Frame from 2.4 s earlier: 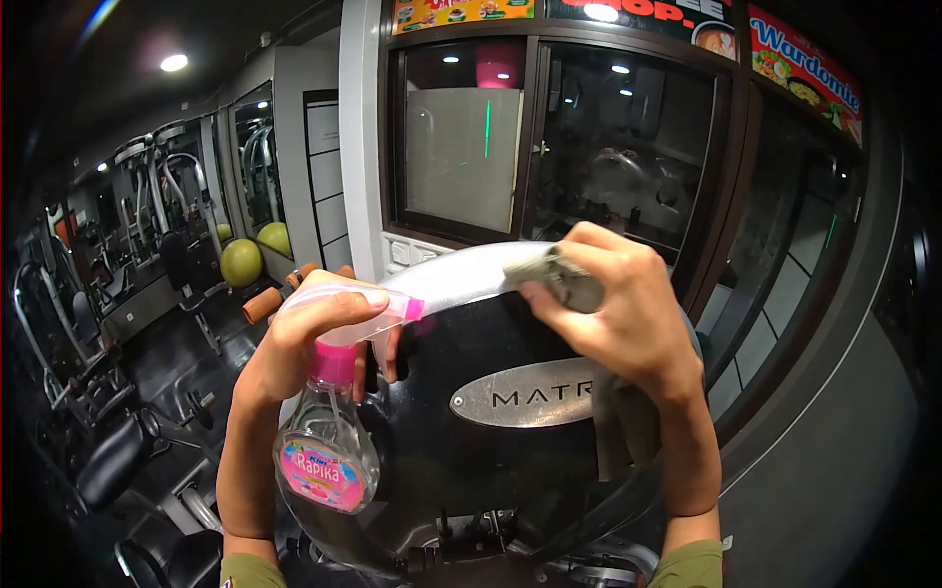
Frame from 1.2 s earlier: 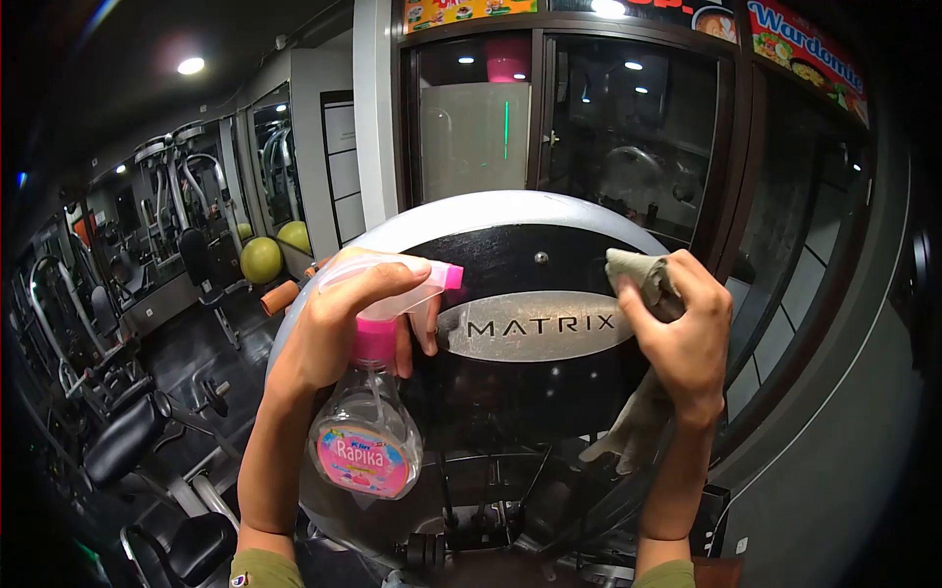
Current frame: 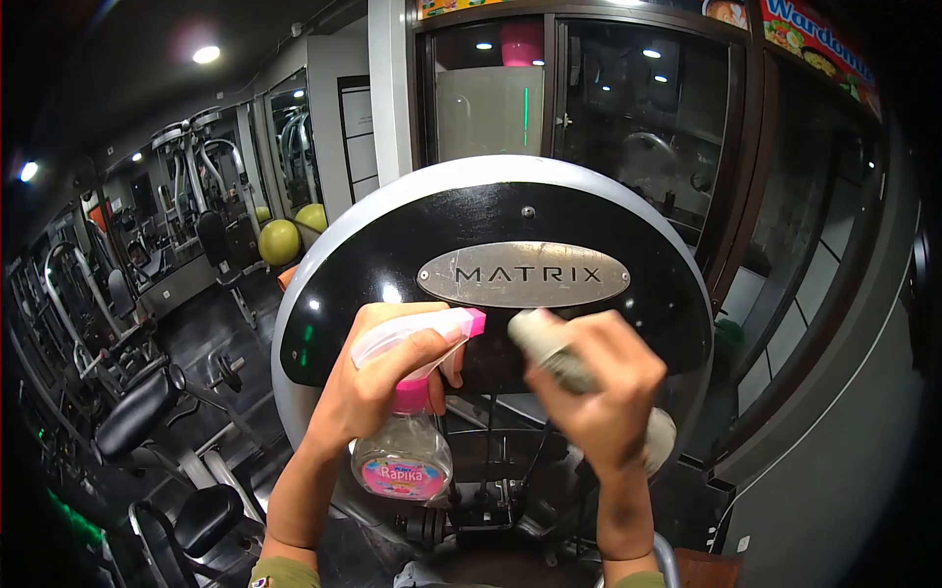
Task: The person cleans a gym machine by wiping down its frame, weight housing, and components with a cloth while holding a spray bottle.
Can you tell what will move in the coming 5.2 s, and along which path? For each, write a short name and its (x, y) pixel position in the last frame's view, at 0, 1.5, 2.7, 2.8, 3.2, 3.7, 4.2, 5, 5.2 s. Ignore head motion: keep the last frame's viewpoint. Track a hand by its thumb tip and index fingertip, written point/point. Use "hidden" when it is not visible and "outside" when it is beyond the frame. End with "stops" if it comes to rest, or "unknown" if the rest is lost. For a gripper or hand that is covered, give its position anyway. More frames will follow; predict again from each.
clear spray bottle with pink nozzle: (406, 422) (518, 434) (437, 311) (441, 310) (446, 308) (453, 319) (459, 328) (486, 338) (523, 372)
gray-green cleaning cloth: (562, 360) (635, 388) (682, 295) (684, 276) (671, 251) (653, 201) (646, 184) (690, 249) (655, 255)
left hand: (451, 327)/(453, 371) (605, 332)/(570, 370) (467, 192)/(488, 201) (484, 177)/(500, 220) (489, 173)/(515, 219) (503, 187)/(517, 228) (496, 193)/(507, 245) (520, 201)/(520, 254) (569, 249)/(552, 272)
right hand: (546, 358)/(550, 318) (615, 379)/(633, 346) (659, 283)/(669, 265) (664, 265)/(674, 252) (648, 245)/(656, 225) (629, 203)/(634, 185) (626, 177)/(623, 169) (674, 243)/(680, 229) (634, 252)/(644, 234)

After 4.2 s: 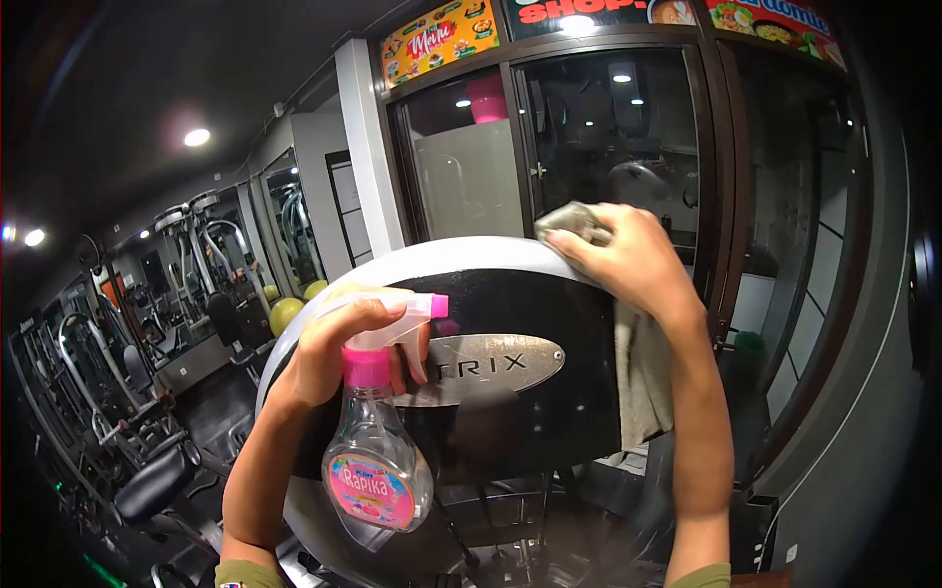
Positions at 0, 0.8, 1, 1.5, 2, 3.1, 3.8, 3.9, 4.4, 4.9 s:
clear spray bottle with pink nozzle: (374, 429) (389, 440) (424, 473) (470, 536) (499, 539) (557, 482) (565, 480) (565, 480) (569, 480) (604, 509)
gray-green cleaning cloth: (586, 235) (647, 298) (597, 318) (617, 382) (632, 440) (699, 369) (635, 264) (647, 270) (660, 315) (651, 393)
left hand: (388, 298)/(423, 340) (398, 308)/(429, 351) (440, 356)/(465, 364) (512, 472)/(509, 487) (538, 493)/(527, 492) (591, 391)/(578, 389) (610, 390)/(586, 429) (601, 386)/(580, 422) (602, 400)/(584, 423) (639, 454)/(625, 467)
right hand: (559, 235)/(560, 224) (626, 296)/(633, 277) (569, 321)/(582, 297) (587, 370)/(600, 347) (610, 426)/(620, 403) (677, 355)/(686, 347) (620, 266)/(627, 251) (633, 271)/(644, 259) (646, 315)/(655, 306) (637, 395)/(650, 367)

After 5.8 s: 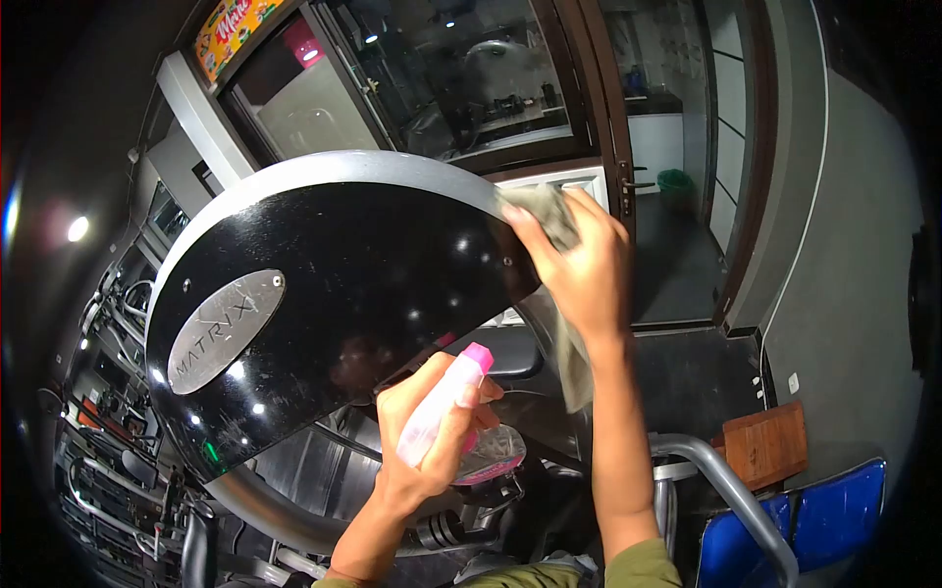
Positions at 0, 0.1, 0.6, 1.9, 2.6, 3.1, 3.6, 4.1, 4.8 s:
clear spray bottle with pink nozzle: (471, 434) (486, 432) (504, 445) (475, 460) (513, 462) (505, 440) (506, 437) (518, 443) (517, 444)
gray-green cleaning cloth: (548, 220) (523, 184) (580, 229) (626, 353) (618, 415) (573, 394) (619, 392) (632, 401) (582, 431)
left hand: (474, 380)/(486, 379) (487, 379)/(500, 378) (503, 394)/(520, 404) (486, 420)/(512, 427) (527, 425)/(550, 435) (511, 408)/(524, 419) (513, 409)/(526, 415) (530, 411)/(538, 420) (527, 418)/(537, 423)
right hand: (517, 209)/(530, 203) (495, 183)/(508, 179) (556, 219)/(566, 215) (619, 336)/(628, 334) (611, 399)/(623, 394) (573, 391)/(573, 373) (614, 377)/(627, 367) (631, 391)/(631, 385) (577, 429)/(590, 429)

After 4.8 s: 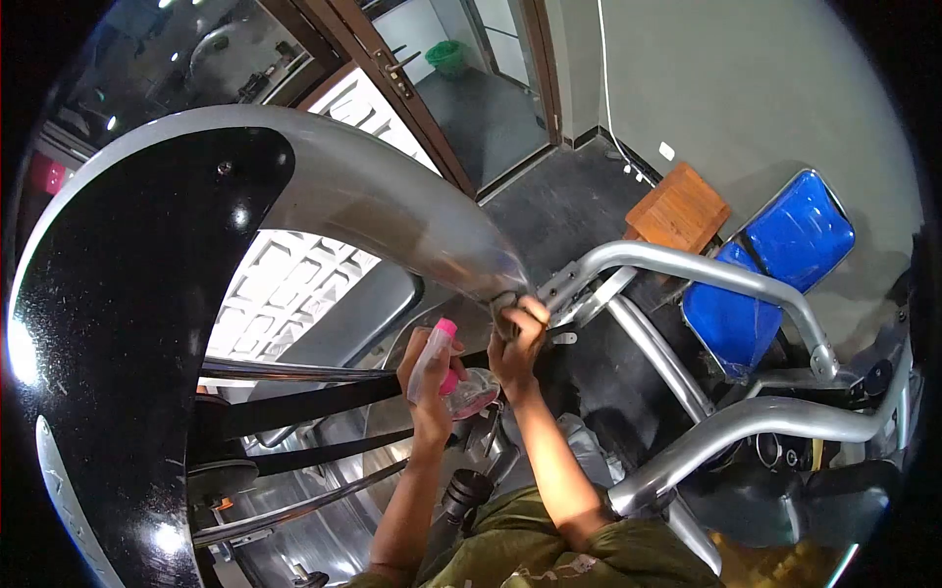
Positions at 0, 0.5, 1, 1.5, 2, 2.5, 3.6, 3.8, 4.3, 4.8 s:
clear spray bottle with pink nozzle: (453, 381) (466, 378) (486, 370) (487, 368) (486, 370) (489, 373) (504, 499) (497, 537) outside outside
gray-green cleaning cloth: (506, 313) (537, 291) (540, 289) (540, 326) (547, 319) (543, 318) (570, 500) (578, 518) (534, 582) outside
left hand: (439, 347)/(454, 342) (454, 342)/(470, 344) (479, 339)/(491, 343) (479, 340)/(491, 342) (480, 340)/(491, 342) (483, 342)/(494, 342) (499, 469)/(524, 461) (486, 516)/(512, 497) outside outside
right hand: (500, 315)/(513, 306) (535, 269)/(534, 260) (539, 275)/(533, 270) (547, 301)/(547, 296) (549, 308)/(549, 301) (545, 304)/(553, 298) (593, 474)/(595, 447) (583, 504)/(589, 478) (542, 572)/(536, 557) outside

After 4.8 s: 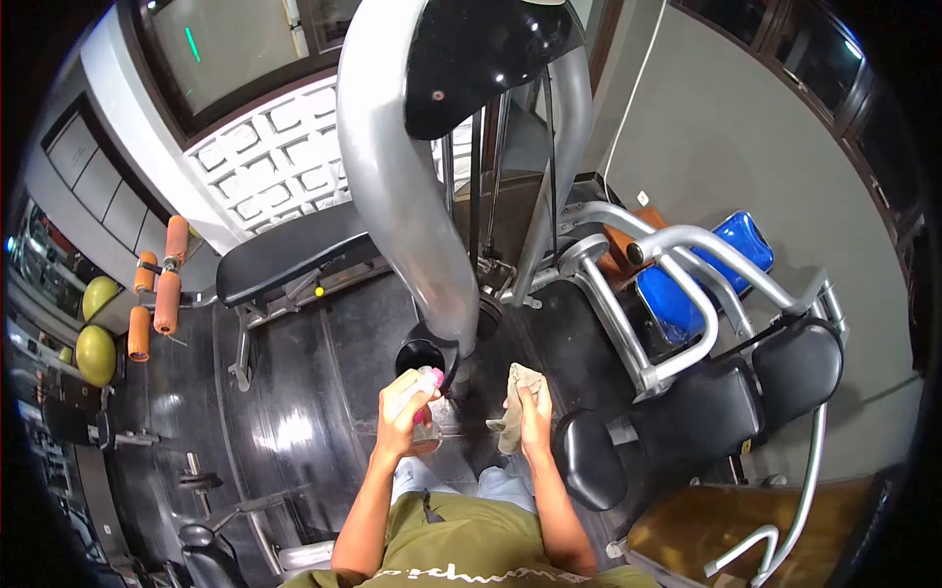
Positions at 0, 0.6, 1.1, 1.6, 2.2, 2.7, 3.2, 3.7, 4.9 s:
clear spray bottle with pink nozzle: (424, 412) (343, 389) (361, 411) (439, 418) (429, 412) (394, 446) (392, 451) (389, 446) (379, 372)
gray-green cleaning cloth: (517, 403) (444, 416) (454, 411) (477, 419) (478, 397) (463, 376) (465, 373) (460, 388) (414, 429)
left hand: (424, 385)/(437, 389) (360, 374)/(366, 384) (381, 397)/(384, 403) (453, 415)/(431, 409) (454, 401)/(429, 406) (413, 415)/(406, 424) (406, 419)/(401, 428) (400, 412)/(397, 420) (402, 372)/(402, 376)
right hand: (522, 379)/(519, 370) (465, 389)/(468, 379) (475, 387)/(476, 377) (488, 400)/(485, 391) (483, 388)/(477, 381) (458, 366)/(460, 361) (461, 366)/(462, 364) (453, 379)/(468, 370) (440, 407)/(447, 407)

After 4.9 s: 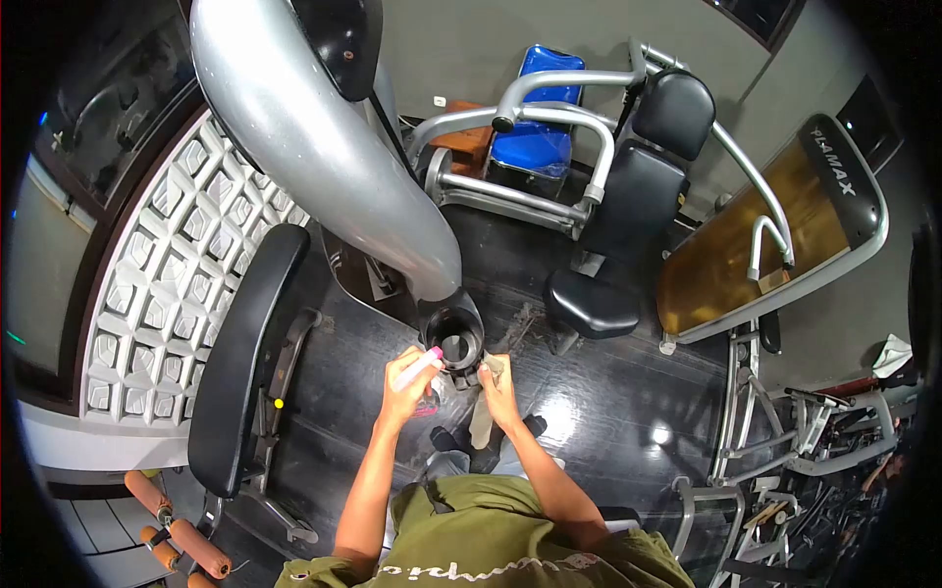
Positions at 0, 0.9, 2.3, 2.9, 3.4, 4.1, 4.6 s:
clear spray bottle with pink nozzle: (422, 382) (419, 391) (377, 378) (421, 387) (364, 384) (353, 374) (342, 382)
gray-green cleaning cloth: (484, 397) (476, 370) (447, 408) (467, 420) (471, 383) (424, 400) (419, 411)
left hand: (439, 361)/(441, 366) (433, 356)/(436, 357) (401, 374)/(396, 376) (438, 390)/(430, 386) (386, 384)/(379, 383) (373, 369)/(368, 371) (358, 373)/(354, 381)
right hand: (484, 360)/(486, 356) (475, 372)/(481, 365) (481, 390)/(487, 387) (468, 415)/(481, 407) (467, 395)/(470, 391) (455, 373)/(465, 382) (436, 390)/(446, 390)

